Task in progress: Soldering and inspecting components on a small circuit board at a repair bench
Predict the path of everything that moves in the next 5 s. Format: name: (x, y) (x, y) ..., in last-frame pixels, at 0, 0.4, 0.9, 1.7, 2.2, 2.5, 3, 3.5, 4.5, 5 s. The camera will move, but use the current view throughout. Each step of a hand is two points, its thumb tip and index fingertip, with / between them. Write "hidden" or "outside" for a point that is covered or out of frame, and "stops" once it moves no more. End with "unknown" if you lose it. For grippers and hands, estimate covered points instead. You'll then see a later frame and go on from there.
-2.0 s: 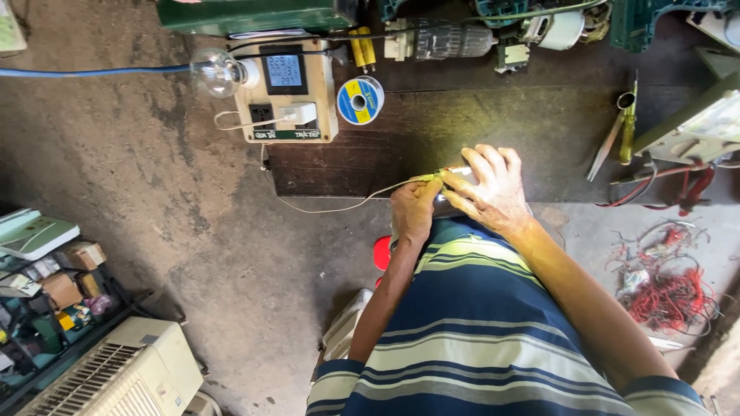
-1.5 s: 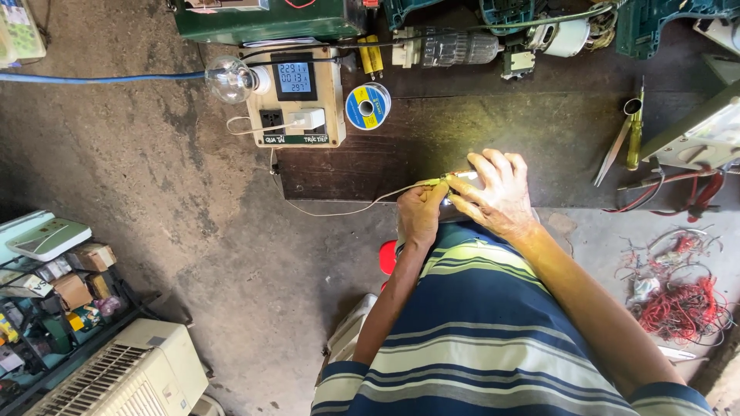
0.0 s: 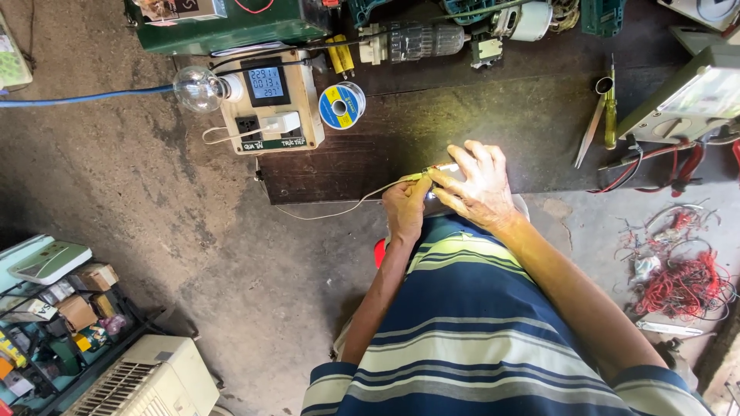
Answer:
right hand: (433, 189)/(432, 174) (434, 189)/(432, 175) (434, 189)/(431, 176) (433, 189)/(430, 176) (433, 189)/(431, 176) (433, 189)/(431, 176) (433, 188)/(431, 176) (433, 188)/(431, 175) (433, 188)/(430, 175) (443, 182)/(442, 158)

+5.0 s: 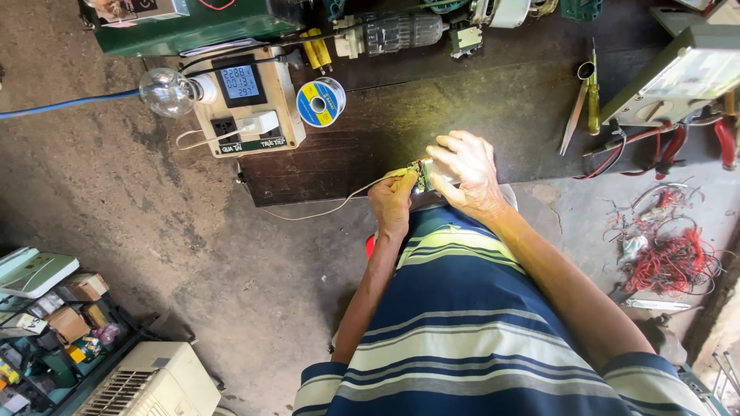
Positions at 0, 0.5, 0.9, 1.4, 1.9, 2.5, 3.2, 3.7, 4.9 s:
right hand: (428, 176)/(426, 152) (426, 172)/(430, 146) (417, 169)/(427, 141) (416, 169)/(425, 141) (416, 170)/(424, 141) (415, 169)/(423, 142) (418, 169)/(423, 142) (416, 170)/(423, 142) (416, 165)/(426, 137)

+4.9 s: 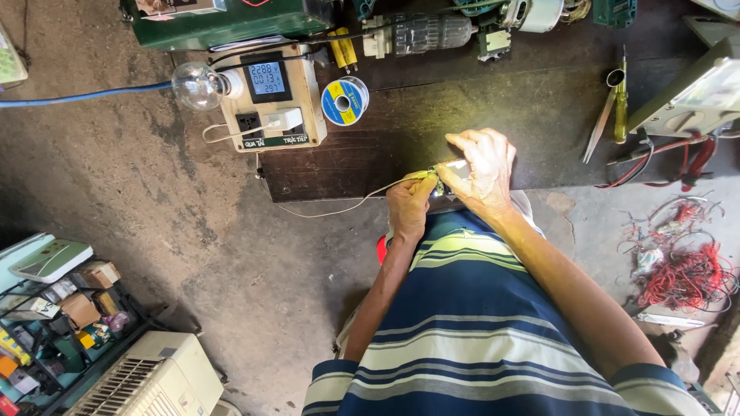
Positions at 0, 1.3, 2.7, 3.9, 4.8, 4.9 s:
right hand: (437, 167)/(448, 139) (432, 166)/(450, 138) (433, 166)/(450, 138) (439, 187)/(466, 143) stops

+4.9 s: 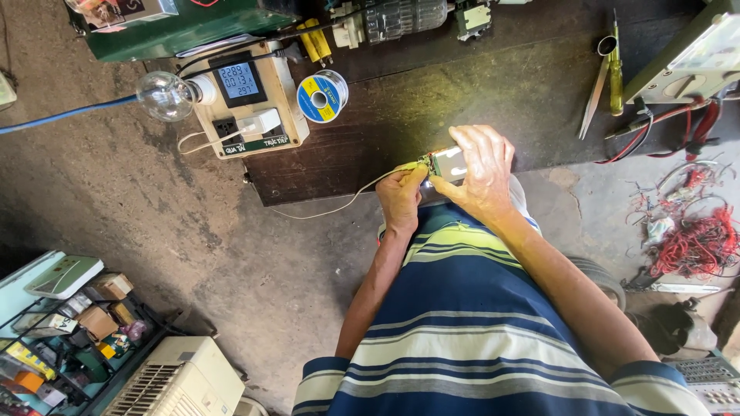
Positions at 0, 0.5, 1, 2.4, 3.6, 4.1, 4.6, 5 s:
right hand: (429, 178)/(449, 130) (431, 162)/(438, 142) (426, 157)/(433, 154) (428, 158)/(432, 155) (431, 153)/(438, 156) stops

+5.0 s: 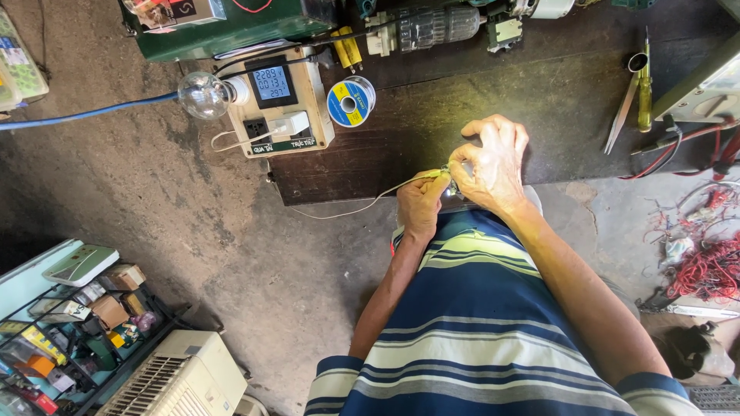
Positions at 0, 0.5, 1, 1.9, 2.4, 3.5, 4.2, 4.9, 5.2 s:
power bank battery with circuit board and coil: (473, 174) (472, 174) (471, 174) (472, 174) (474, 174) (472, 177) (474, 165) (472, 157) (469, 159)
left hand: (448, 180)/(446, 183) (446, 182)/(444, 185) (445, 182)/(443, 181) (445, 181)/(443, 183) (446, 180)/(445, 188) (435, 184)/(440, 183) (441, 176)/(441, 170) stops
right hand: (454, 161)/(461, 166) (455, 161)/(460, 165) (454, 161)/(460, 164) (453, 161)/(460, 165) (463, 176)/(467, 153) (482, 193)/(472, 172) (477, 174)/(471, 162) (503, 146)/(502, 132) (472, 159)/(473, 150)

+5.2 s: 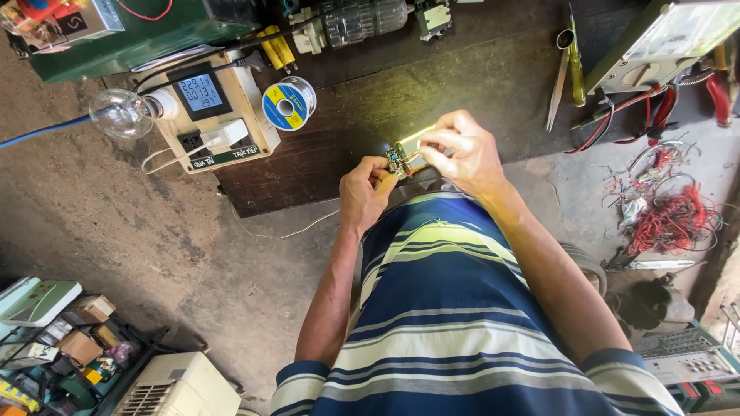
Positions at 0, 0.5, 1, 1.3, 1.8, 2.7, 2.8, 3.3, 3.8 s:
right hand: (422, 150)/(422, 141) (414, 152)/(421, 149) (414, 149)/(421, 148) (412, 147)/(418, 146) (423, 169)/(415, 164) (428, 170)/(418, 166) (427, 171)/(417, 165) (429, 161)/(426, 149) (421, 182)/(414, 176)

